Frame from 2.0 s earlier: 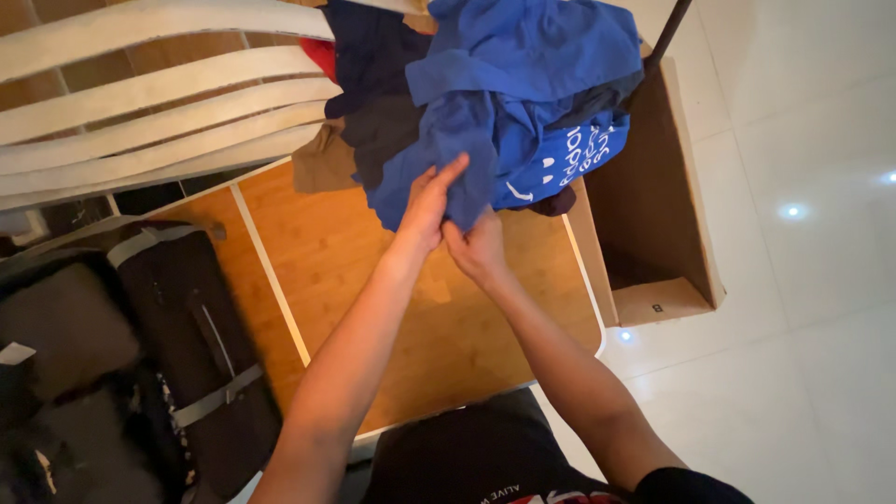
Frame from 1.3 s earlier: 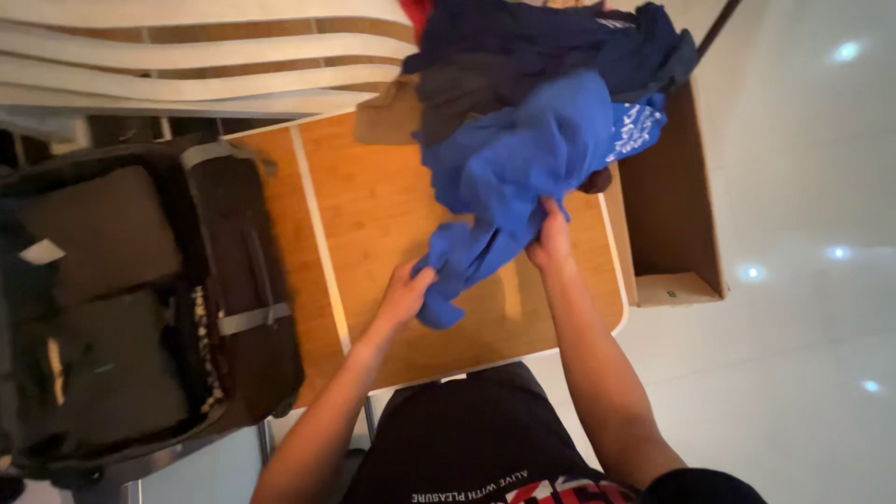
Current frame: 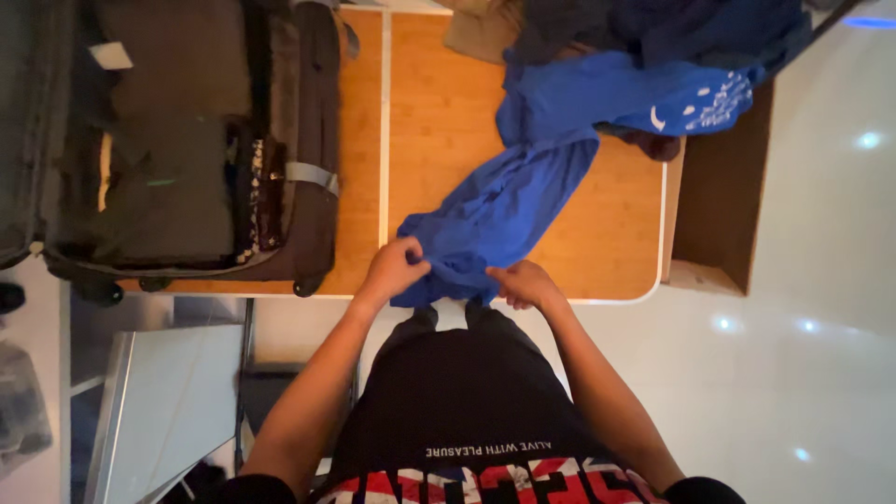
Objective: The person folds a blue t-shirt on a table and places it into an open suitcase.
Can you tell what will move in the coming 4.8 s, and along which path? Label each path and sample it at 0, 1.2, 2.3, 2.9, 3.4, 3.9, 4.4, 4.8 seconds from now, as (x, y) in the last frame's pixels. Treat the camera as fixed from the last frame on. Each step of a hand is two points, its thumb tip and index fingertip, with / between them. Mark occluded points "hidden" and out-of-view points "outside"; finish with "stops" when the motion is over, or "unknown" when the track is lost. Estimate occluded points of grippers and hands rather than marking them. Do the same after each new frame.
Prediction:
plain blue t-shirt: (490, 224) (475, 211) (475, 168) (459, 146) (472, 140) (469, 149) (467, 207) (451, 227)
left hand: (425, 259)/(416, 250) (391, 178)/(384, 186) (428, 211)/(419, 218) (360, 118)/(351, 108) (433, 223)/(416, 210) (394, 240)/(402, 236) (405, 332)/(399, 342) (376, 277)/(392, 278)
right hand: (489, 266)/(502, 287) (548, 232)/(559, 230) (529, 217)/(561, 193) (557, 168)/(573, 156) (524, 225)/(537, 201) (472, 227)/(486, 214) (462, 298)/(471, 296) (463, 257)/(467, 263)

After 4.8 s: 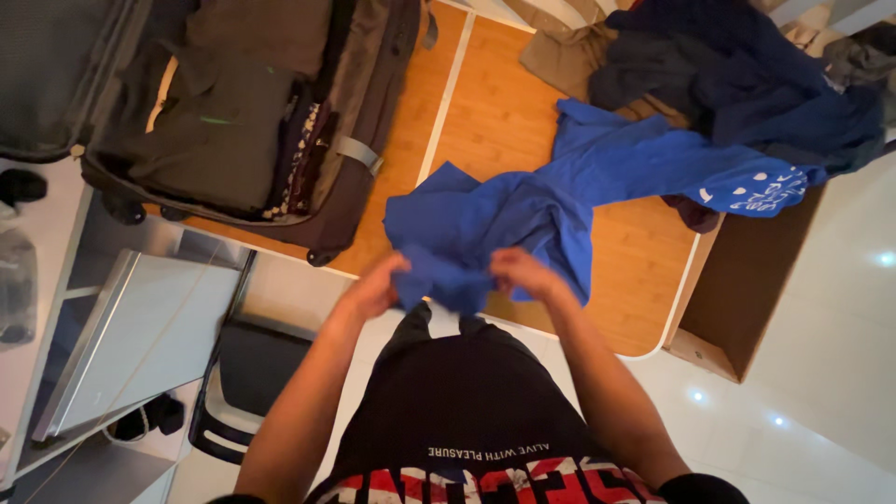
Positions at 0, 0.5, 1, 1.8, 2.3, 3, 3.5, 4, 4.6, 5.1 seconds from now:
plain blue t-shirt: (490, 235) (485, 169) (481, 161) (503, 160) (523, 168) (527, 207) (509, 199) (507, 197) (524, 206) (508, 199)
left hand: (406, 261)/(420, 267) (441, 127)/(439, 111) (427, 224)/(409, 200) (411, 239)/(409, 233) (427, 238)/(417, 229) (427, 268)/(417, 262) (416, 227)/(398, 222) (392, 228)/(383, 212) (487, 252)/(489, 236) (535, 232)/(529, 217)
right hand: (491, 267)/(492, 274) (521, 183)/(523, 177) (509, 256)/(520, 235) (657, 207)/(649, 195) (576, 201)/(598, 203) (632, 274)/(648, 278) (482, 286)/(496, 263) (466, 289)/(466, 287) (562, 270)/(579, 261) (569, 271)/(587, 266)

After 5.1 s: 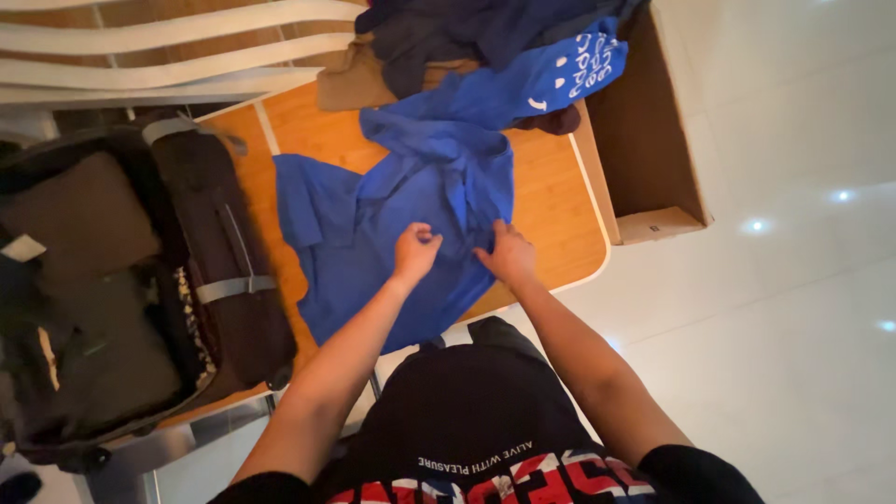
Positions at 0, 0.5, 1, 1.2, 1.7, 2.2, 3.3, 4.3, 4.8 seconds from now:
plain blue t-shirt: (395, 231) (383, 223) (380, 218) (384, 218) (417, 243) (432, 243) (462, 203) (442, 221) (457, 225)
left hand: (439, 236)/(427, 227) (471, 199)/(459, 203) (466, 182)/(445, 182) (484, 189)/(470, 186) (529, 232)/(535, 199) (442, 204)/(419, 177) (543, 222)/(556, 212) (363, 317)/(350, 312) (369, 351)/(360, 356)
right hand: (486, 246)/(498, 231) (490, 248)/(492, 246) (474, 249)/(497, 222) (469, 243)/(506, 209) (569, 269)/(567, 266) (583, 261)/(583, 259) (594, 273)/(589, 277) (476, 314)/(478, 317) (451, 338)/(453, 343)

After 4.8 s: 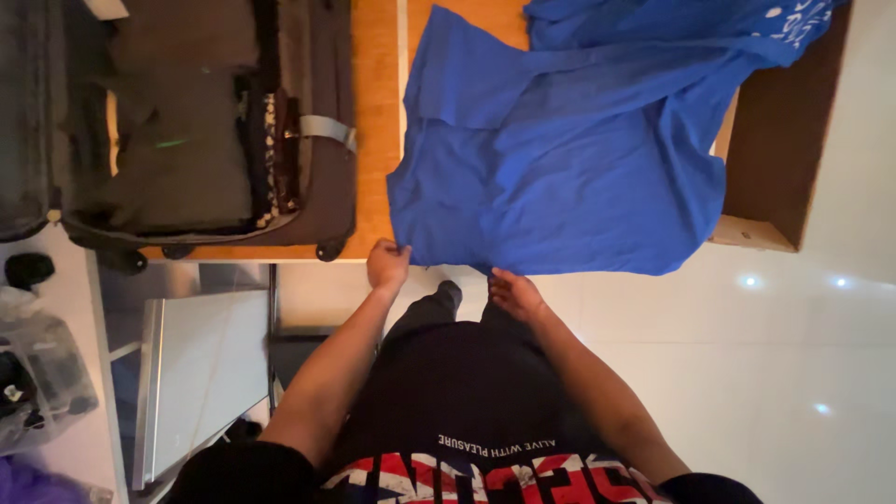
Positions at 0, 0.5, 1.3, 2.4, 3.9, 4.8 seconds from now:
plain blue t-shirt: (553, 157) (559, 151) (562, 126) (556, 158) (532, 138) (538, 154)
left hand: (407, 248)/(395, 249) (412, 228)/(401, 229) (396, 155)/(388, 170) (447, 218)/(411, 189) (543, 160)/(539, 142) (482, 184)/(481, 171)
right hand: (496, 268)/(491, 274) (530, 249)/(532, 259) (529, 200)/(524, 197) (608, 259)/(604, 257) (697, 157)/(713, 151) (694, 246)/(687, 248)

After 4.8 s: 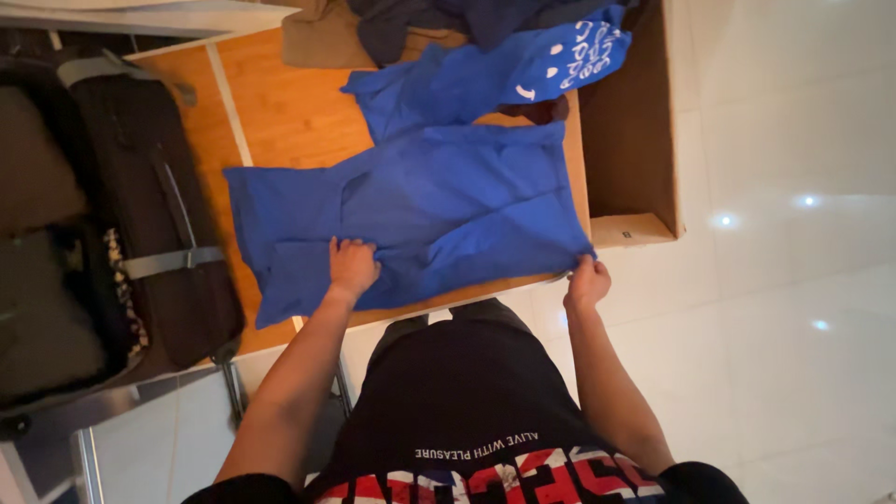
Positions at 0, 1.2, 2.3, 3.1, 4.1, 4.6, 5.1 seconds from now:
plain blue t-shirt: (417, 220) (419, 220) (432, 212) (415, 220) (429, 212) (421, 222) (437, 222)
left hand: (377, 263)/(373, 251) (393, 249)/(386, 235) (451, 283)/(447, 285) (439, 280)/(435, 278) (323, 299)/(299, 295) (311, 329)/(291, 320) (353, 301)/(348, 303)
right hand: (584, 252)/(581, 255) (582, 214)/(587, 206) (591, 243)/(594, 238) (573, 233)/(578, 232) (406, 268)/(422, 265) (416, 262)/(422, 263) (415, 275)/(425, 274)

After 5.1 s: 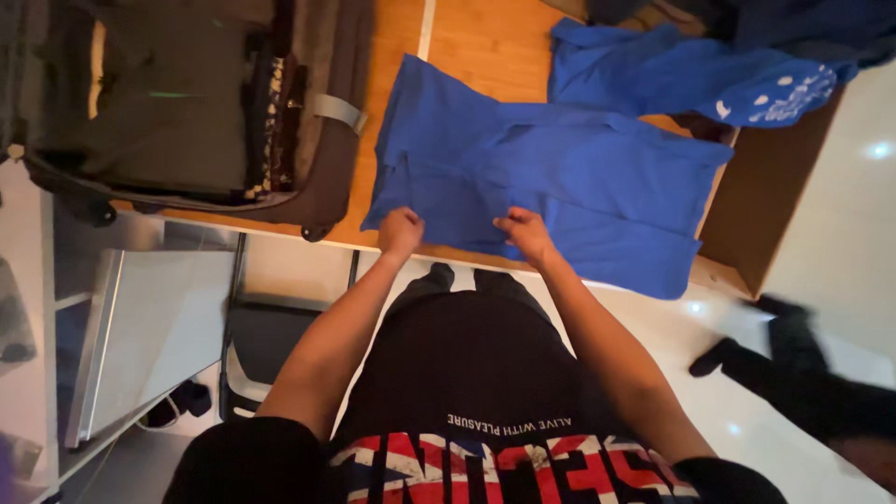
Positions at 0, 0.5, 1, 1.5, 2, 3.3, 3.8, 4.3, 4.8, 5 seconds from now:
plain blue t-shirt: (543, 182) (550, 179) (547, 173) (545, 177) (554, 174) (586, 186) (584, 196) (566, 196) (550, 197) (539, 196)
left hand: (421, 218)/(413, 217) (417, 209)/(404, 201) (411, 98)/(388, 88) (406, 74)/(400, 69) (594, 132)/(598, 112) (596, 153)/(609, 142) (592, 186)/(598, 185) (568, 186)/(576, 180) (446, 124)/(433, 113) (422, 121)/(402, 110)
right hand: (496, 222)/(506, 226) (507, 230)/(515, 231) (500, 133)/(501, 137) (481, 129)/(482, 139) (656, 160)/(651, 159) (726, 193)/(730, 204) (711, 230)/(718, 242) (687, 241)/(705, 254) (577, 180)/(577, 183) (515, 163)/(509, 164)

